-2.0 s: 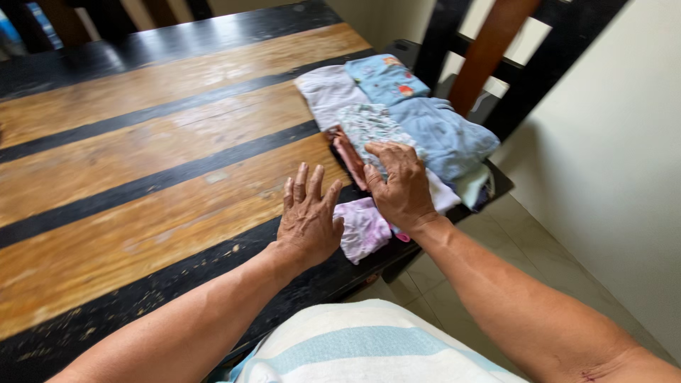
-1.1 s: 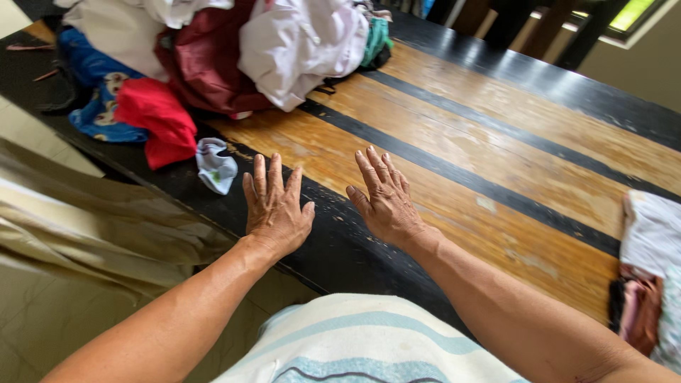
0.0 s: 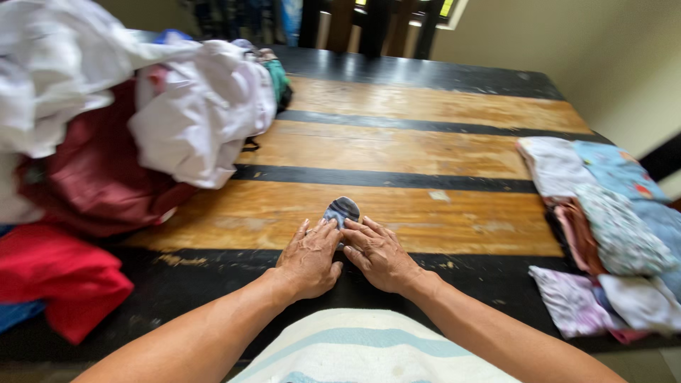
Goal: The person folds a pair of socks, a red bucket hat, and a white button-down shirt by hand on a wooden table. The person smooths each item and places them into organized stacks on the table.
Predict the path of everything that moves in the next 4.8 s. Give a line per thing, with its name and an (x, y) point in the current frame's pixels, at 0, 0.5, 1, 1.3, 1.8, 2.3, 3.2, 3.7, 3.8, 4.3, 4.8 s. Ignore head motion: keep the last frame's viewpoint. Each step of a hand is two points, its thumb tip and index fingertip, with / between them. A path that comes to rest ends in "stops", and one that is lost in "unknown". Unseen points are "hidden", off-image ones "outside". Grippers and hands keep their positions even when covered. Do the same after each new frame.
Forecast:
light blue socks: (342, 212) (418, 222) (427, 222) (435, 224) (445, 240) (493, 257) (625, 290) outside outside outside (646, 279)
left hand: (338, 266)/(338, 231) (389, 250)/(390, 222) (428, 267)/(426, 234) (426, 257)/(425, 225) (435, 224)/(430, 227) (482, 246)/(471, 254) (596, 276)/(586, 269) outside/(679, 268) outside outside (655, 289)/(660, 250)
right hand: (346, 251)/(341, 230) (424, 264)/(431, 235) (431, 258)/(431, 228) (440, 259)/(440, 229) (454, 253)/(461, 251) (515, 245)/(514, 258) (680, 302)/(676, 295) outside outside outside outside

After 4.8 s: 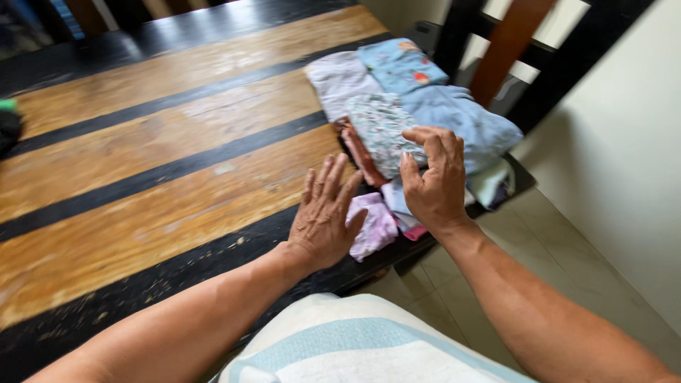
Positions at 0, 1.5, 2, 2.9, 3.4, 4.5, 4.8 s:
red bucket hat: hidden outside outside outside outside (31, 222) (85, 267)
left hand: (364, 212)/(357, 170) outside outside outside outside outside (24, 298)/(34, 287)
right hand: (406, 156)/(407, 136) outside outside outside (84, 171)/(112, 189) (155, 198)/(164, 195) (203, 245)/(201, 236)

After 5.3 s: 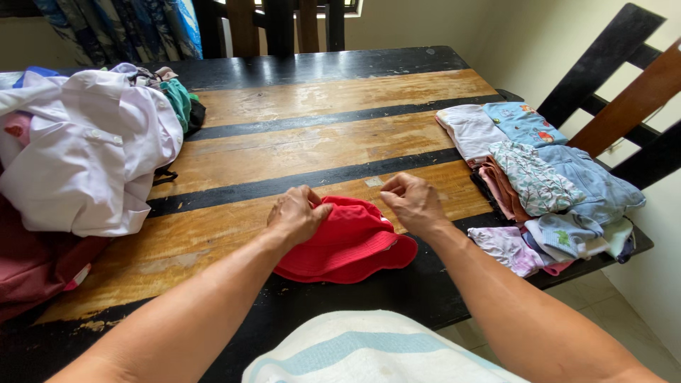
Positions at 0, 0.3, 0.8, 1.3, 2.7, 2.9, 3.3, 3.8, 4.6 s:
red bucket hat: (347, 242) (347, 242) (345, 235) (346, 234) (360, 236) stops
left hand: (328, 209)/(318, 210) (332, 234)/(320, 217) (325, 212)/(320, 210) (344, 202)/(339, 208) (363, 252)/(345, 213) (363, 254)/(347, 215) (362, 258)/(352, 213) (366, 254)/(358, 215) (351, 278)/(343, 259)
right hand: (382, 193)/(385, 192) (364, 222)/(372, 213) (378, 191)/(376, 204) (370, 190)/(364, 199) (386, 208)/(395, 223) (366, 204)/(377, 214) (370, 197)/(376, 202) (373, 209)/(389, 215) (404, 258)/(410, 247)

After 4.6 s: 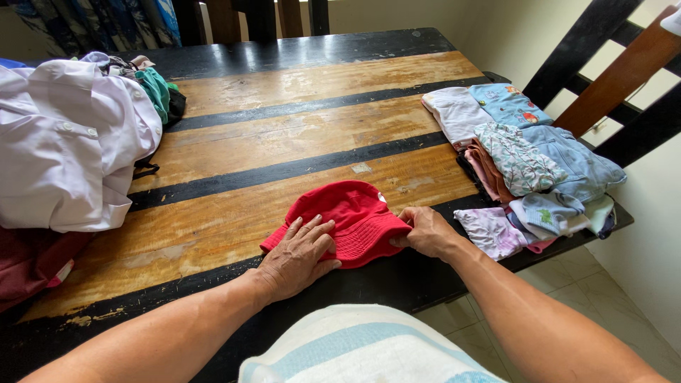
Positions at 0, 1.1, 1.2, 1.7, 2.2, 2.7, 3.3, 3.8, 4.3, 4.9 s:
red bucket hat: (343, 223) (339, 226) (339, 223) (331, 226) (334, 222) (349, 215) (356, 205) (328, 211) (326, 218) (327, 219)
left hand: (338, 266)/(330, 247) (339, 251)/(329, 214) (339, 250)/(331, 211) (338, 251)/(318, 200) (342, 244)/(316, 200) (355, 243)/(342, 203) (349, 231)/(339, 195) (329, 235)/(320, 201) (316, 219)/(308, 243) (313, 243)/(299, 240)
right hand: (391, 244)/(397, 232) (351, 237)/(343, 213) (350, 237)/(342, 208) (340, 233)/(339, 199) (343, 227)/(345, 194) (373, 220)/(402, 207) (378, 209)/(386, 199) (360, 229)/(340, 218) (362, 239)/(343, 226) (359, 207)/(345, 203)

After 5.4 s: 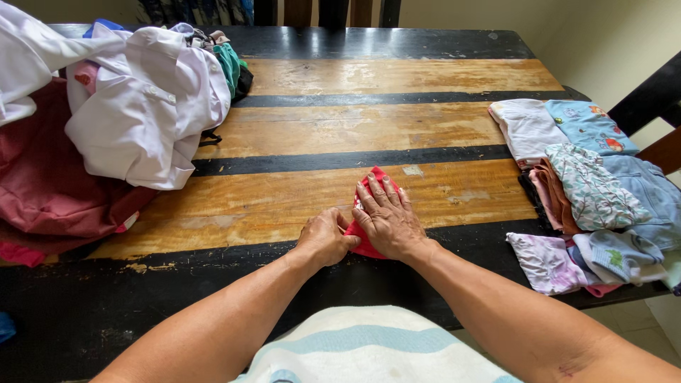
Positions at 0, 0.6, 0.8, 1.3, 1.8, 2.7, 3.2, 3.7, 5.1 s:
red bucket hat: (372, 215) (375, 216) (372, 217) (384, 218) (386, 211) (461, 189) (512, 192) (492, 143) (473, 131)
left hand: (360, 242)/(346, 232) (360, 242)/(350, 236) (358, 244)/(355, 238) (358, 243)/(352, 239) (358, 243)/(345, 232) (477, 169)/(476, 183) (546, 177)/(543, 185) (516, 148)/(516, 144) (395, 179)/(384, 172)
right hand: (357, 215)/(361, 185) (356, 216)/(363, 184) (358, 212)/(365, 180) (392, 227)/(405, 233) (385, 242)/(400, 218) (529, 214)/(514, 190) (595, 209)/(578, 191) (556, 155)/(554, 143) (435, 172)/(436, 143)

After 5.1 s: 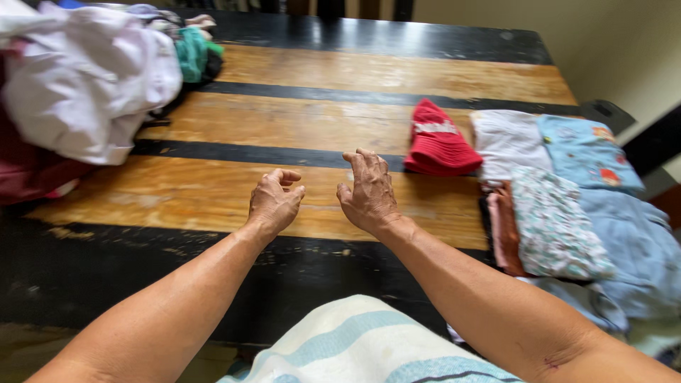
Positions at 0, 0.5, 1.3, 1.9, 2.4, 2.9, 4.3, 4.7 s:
white button-down shirt: (19, 19) (19, 19) outside (96, 200) (213, 173) (251, 228) (242, 225) (259, 204)
pale lavender-white shirt: (94, 83) (94, 83) (94, 83) (118, 97) (133, 120) (156, 144) stops
left hand: (302, 188)/(295, 179) (123, 178)/(116, 165) outside (109, 242)/(140, 230) (122, 142)/(149, 132) (201, 241)/(211, 245) (175, 253)/(213, 239) (177, 137)/(176, 120)
right hand: (341, 187)/(347, 154) (169, 174)/(182, 156) (116, 149)/(132, 143) (173, 165)/(169, 165) (310, 182)/(306, 158) (331, 211)/(333, 196) (277, 271)/(282, 249) (319, 238)/(331, 236)

